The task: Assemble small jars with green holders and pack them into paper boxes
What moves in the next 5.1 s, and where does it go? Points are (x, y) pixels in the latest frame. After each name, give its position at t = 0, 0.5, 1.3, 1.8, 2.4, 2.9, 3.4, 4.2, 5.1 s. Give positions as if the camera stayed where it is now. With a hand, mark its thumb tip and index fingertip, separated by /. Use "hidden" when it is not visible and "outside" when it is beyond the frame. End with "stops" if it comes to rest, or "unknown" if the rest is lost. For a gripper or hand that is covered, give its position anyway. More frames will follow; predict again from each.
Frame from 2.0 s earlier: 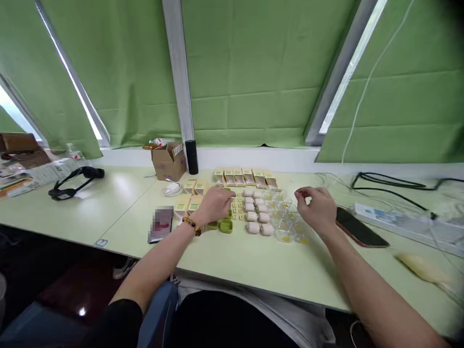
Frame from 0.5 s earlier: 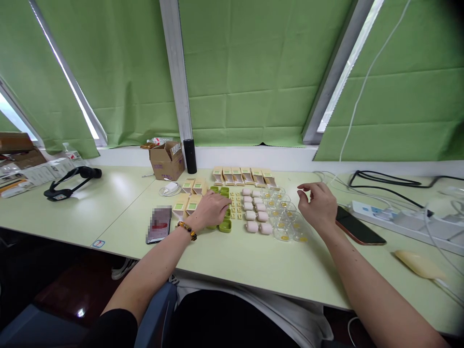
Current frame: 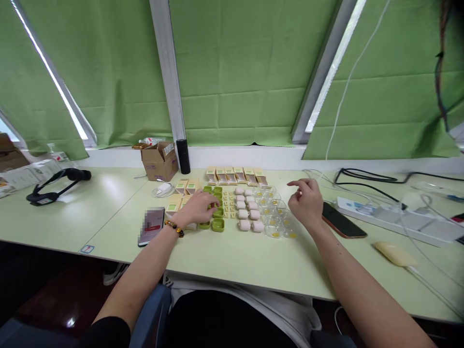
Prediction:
green plastic holder: (218, 225) (220, 225) (221, 206) (236, 190) (249, 194) (241, 207) (224, 186) (217, 187) (220, 189)
left hand: (215, 208)/(217, 209) (215, 232)/(215, 228) (217, 199)/(218, 207) (226, 193)/(227, 198) (225, 198)/(231, 184) (232, 209)/(249, 203) (227, 194)/(224, 179) (212, 180)/(223, 184) (215, 185)/(222, 185)
right hand: (294, 194)/(287, 186) (292, 189)/(287, 185) (285, 187)/(282, 185) (238, 197)/(238, 182) (257, 182)/(247, 196) (244, 191)/(241, 205) (241, 197)/(242, 198) (234, 213)/(232, 214) (249, 184)/(254, 185)

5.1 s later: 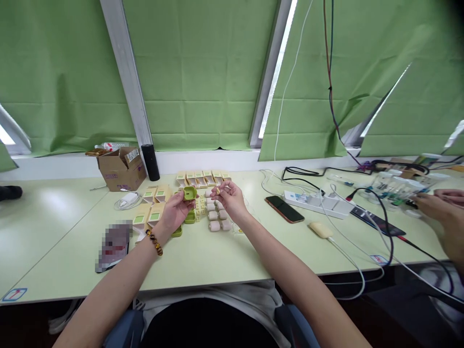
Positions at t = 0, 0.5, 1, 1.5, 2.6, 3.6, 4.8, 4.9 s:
green plastic holder: (190, 194) (195, 193) (201, 199) (202, 202) (200, 198) (205, 202) stops
small pale yellow plastic insert: (215, 190) (215, 190) (207, 198) (206, 202) hidden (197, 202) stops
left hand: (185, 191)/(192, 190) (198, 201)/(193, 186) (205, 208)/(200, 193) (206, 210)/(202, 195) (204, 206)/(196, 191) (202, 202)/(200, 203) (201, 199)/(198, 204) (200, 199)/(198, 204)
right hand: (216, 187)/(221, 187) (214, 193)/(216, 189) (210, 200)/(205, 199) (208, 201)/(203, 202) (209, 203)/(208, 188) (207, 206)/(206, 195) stops

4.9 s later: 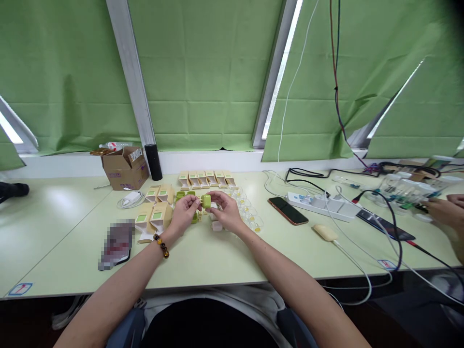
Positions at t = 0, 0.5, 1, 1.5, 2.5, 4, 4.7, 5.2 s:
left hand: (202, 199)/(200, 204) (201, 198)/(199, 203) (200, 197)/(199, 202) (203, 204)/(198, 187) (205, 207)/(206, 194) (205, 206)/(206, 193) (203, 203)/(201, 188) (203, 203)/(204, 198)
right hand: (207, 209)/(207, 195) (205, 208)/(208, 194) (205, 207)/(209, 194) (210, 205)/(208, 191) (210, 208)/(202, 203) (211, 207)/(203, 203) (210, 206)/(206, 199) (212, 196)/(213, 203)

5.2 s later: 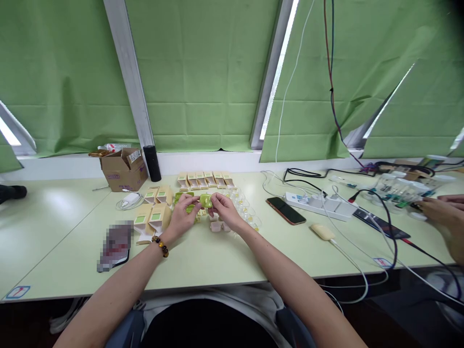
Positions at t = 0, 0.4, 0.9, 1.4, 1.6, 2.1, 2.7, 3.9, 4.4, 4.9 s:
green plastic holder: (206, 201) (208, 202) (201, 200) (192, 197) (189, 193) (187, 191) (186, 190) (191, 194) (193, 195) (197, 197)
small pale pink jar: (215, 227) (215, 227) (215, 227) (215, 227) (215, 227) (215, 227) (207, 212) (213, 195) stops
left hand: (201, 203)/(202, 199) (207, 208)/(205, 194) (203, 208)/(203, 192) (186, 195)/(196, 195) (184, 191)/(193, 193) (186, 194)/(186, 193) (185, 194)/(186, 192) (190, 195)/(192, 190) (196, 202)/(192, 191) (203, 207)/(198, 189)
right hand: (211, 196)/(211, 204) (212, 194)/(212, 206) (219, 189)/(218, 200) (219, 189)/(220, 198) (217, 191)/(218, 198) (214, 212)/(214, 209) (212, 213)/(206, 209) (216, 197)/(215, 190) (211, 201)/(213, 188) (211, 201)/(213, 192)

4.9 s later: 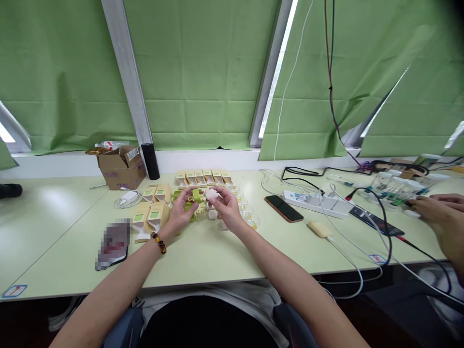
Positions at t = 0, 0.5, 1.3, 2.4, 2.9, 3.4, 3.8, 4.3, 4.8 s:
small pale pink jar: (212, 195) (210, 197) (208, 198) (207, 200) (206, 200) (200, 196) (203, 203) stops
left hand: (202, 205)/(197, 187) (205, 208)/(201, 191) (203, 206)/(202, 191) (204, 208)/(203, 193) (204, 206)/(201, 192) (201, 199)/(199, 191) (202, 204)/(203, 205) (204, 200)/(207, 200) (203, 202)/(206, 195)
right hand: (210, 199)/(212, 190) (210, 200)/(209, 192) (206, 201)/(208, 196) (206, 198)/(205, 198) (203, 199)/(202, 195) (202, 203)/(203, 194) (203, 207)/(199, 197) stops

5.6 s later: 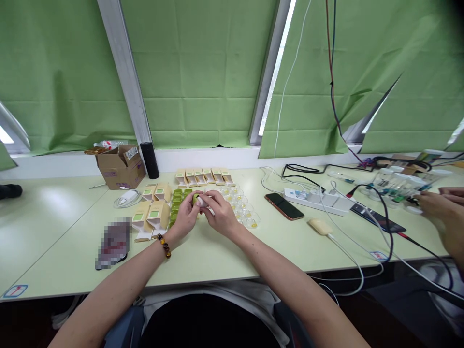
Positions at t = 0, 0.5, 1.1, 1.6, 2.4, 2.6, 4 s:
small pale pink jar: (199, 201) (200, 201) (198, 201) (198, 201) (196, 200) (196, 198) (190, 194)
right hand: (203, 205)/(197, 195) (204, 206)/(197, 195) (201, 207)/(196, 191) (202, 206)/(196, 192) (201, 207)/(197, 192) (201, 207)/(200, 191) (209, 199)/(209, 186)

